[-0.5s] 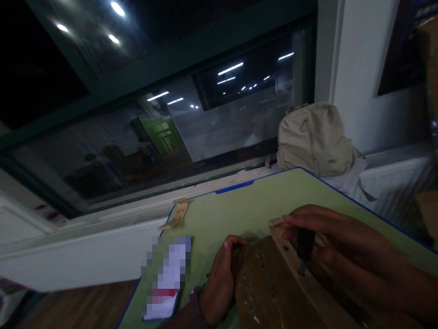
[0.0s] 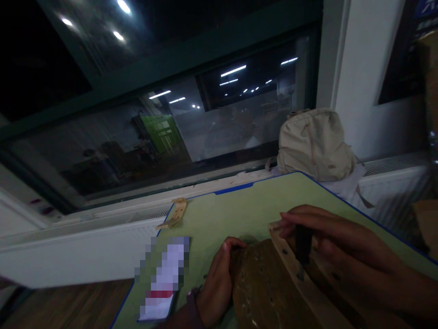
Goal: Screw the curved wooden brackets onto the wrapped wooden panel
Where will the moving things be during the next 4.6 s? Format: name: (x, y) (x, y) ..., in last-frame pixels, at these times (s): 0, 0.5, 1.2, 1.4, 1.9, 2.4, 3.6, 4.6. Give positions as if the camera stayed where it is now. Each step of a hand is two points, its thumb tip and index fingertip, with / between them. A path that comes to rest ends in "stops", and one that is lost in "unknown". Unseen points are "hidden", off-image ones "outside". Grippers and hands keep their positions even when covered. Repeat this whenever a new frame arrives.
right hand: (308, 243)/(287, 224) (308, 240)/(283, 225) (301, 238)/(295, 225) (304, 238)/(289, 224) (307, 240)/(288, 224) (311, 239)/(290, 229) (304, 245)/(290, 224) (303, 253)/(294, 228)

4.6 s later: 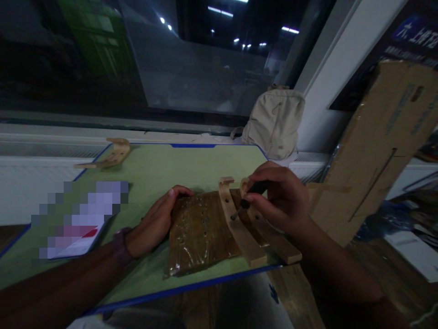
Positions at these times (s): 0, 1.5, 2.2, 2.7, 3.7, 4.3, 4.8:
black-handled screwdriver: (249, 198) (242, 198) (243, 197) (243, 198) (242, 204) (247, 199) (247, 197)
left hand: (178, 185)/(193, 197) (185, 195)/(193, 198) (187, 199)/(187, 198) stops

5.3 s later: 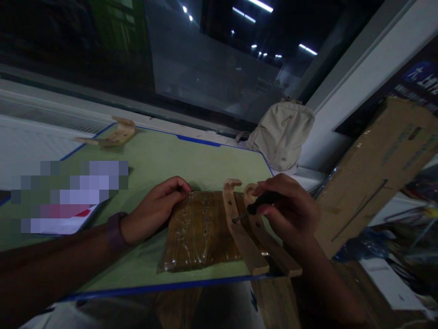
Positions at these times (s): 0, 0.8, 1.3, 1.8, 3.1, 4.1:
right hand: (257, 210)/(260, 184) (258, 200)/(261, 182) (258, 197)/(268, 180) (257, 199)/(260, 177) (257, 201)/(258, 183) (267, 195)/(264, 180)

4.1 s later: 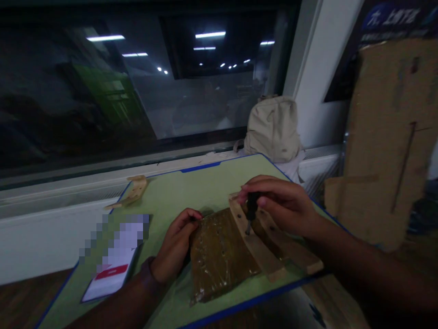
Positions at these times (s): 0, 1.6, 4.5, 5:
right hand: (256, 200)/(243, 190) (253, 204)/(241, 185) (258, 211)/(251, 197) (257, 205)/(251, 193)

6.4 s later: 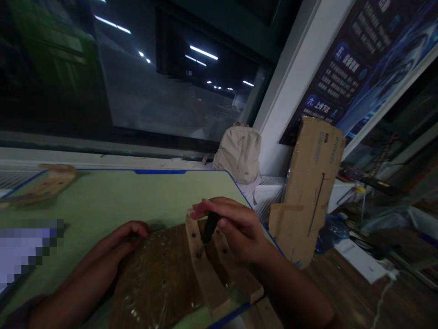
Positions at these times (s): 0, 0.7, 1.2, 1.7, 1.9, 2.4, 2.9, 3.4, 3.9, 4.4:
black-handled screwdriver: (209, 232) (218, 233) (210, 233) (209, 234) (206, 233) (209, 226) (210, 222) (211, 228) (213, 223) (216, 208)
plastic-wrapped wooden panel with curved brackets: (172, 274) (173, 273) (175, 275) (175, 274) (174, 275) (177, 275) (177, 271) (176, 271) (177, 274) (184, 242)
left hand: (146, 237)/(146, 241) (148, 238)/(147, 243) (147, 239)/(147, 242) (147, 239)/(147, 242) (148, 238)/(147, 242) (147, 238)/(147, 242) (145, 240)/(147, 239) (150, 251)/(153, 243) outside/(175, 279) (155, 294)/(172, 234)
right hand: (219, 223)/(202, 207) (220, 220)/(213, 207) (213, 241)/(217, 215) (222, 234)/(218, 220) (217, 229)/(220, 217) (213, 220)/(217, 208) (212, 215)/(220, 204) (209, 216)/(215, 210) (210, 211)/(210, 203) (217, 201)/(220, 191)

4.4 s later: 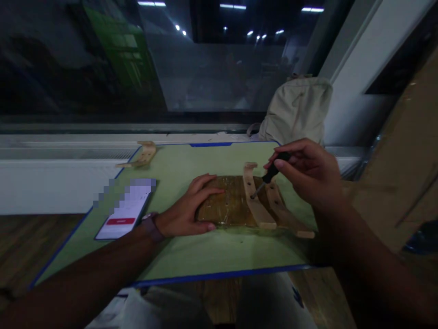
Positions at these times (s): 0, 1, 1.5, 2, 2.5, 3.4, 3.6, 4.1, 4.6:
left hand: (219, 233)/(227, 194) (221, 238)/(228, 192) (221, 237)/(227, 192) (221, 237)/(227, 192) (206, 191)/(217, 180) (206, 184)/(211, 181) stops
right hand: (273, 165)/(276, 154) (274, 167)/(282, 156) (278, 160)/(276, 150) (275, 165)/(273, 152) (272, 172)/(270, 158) (273, 172)/(266, 158) (274, 177)/(263, 148) (272, 170)/(266, 152) (281, 169)/(266, 144)

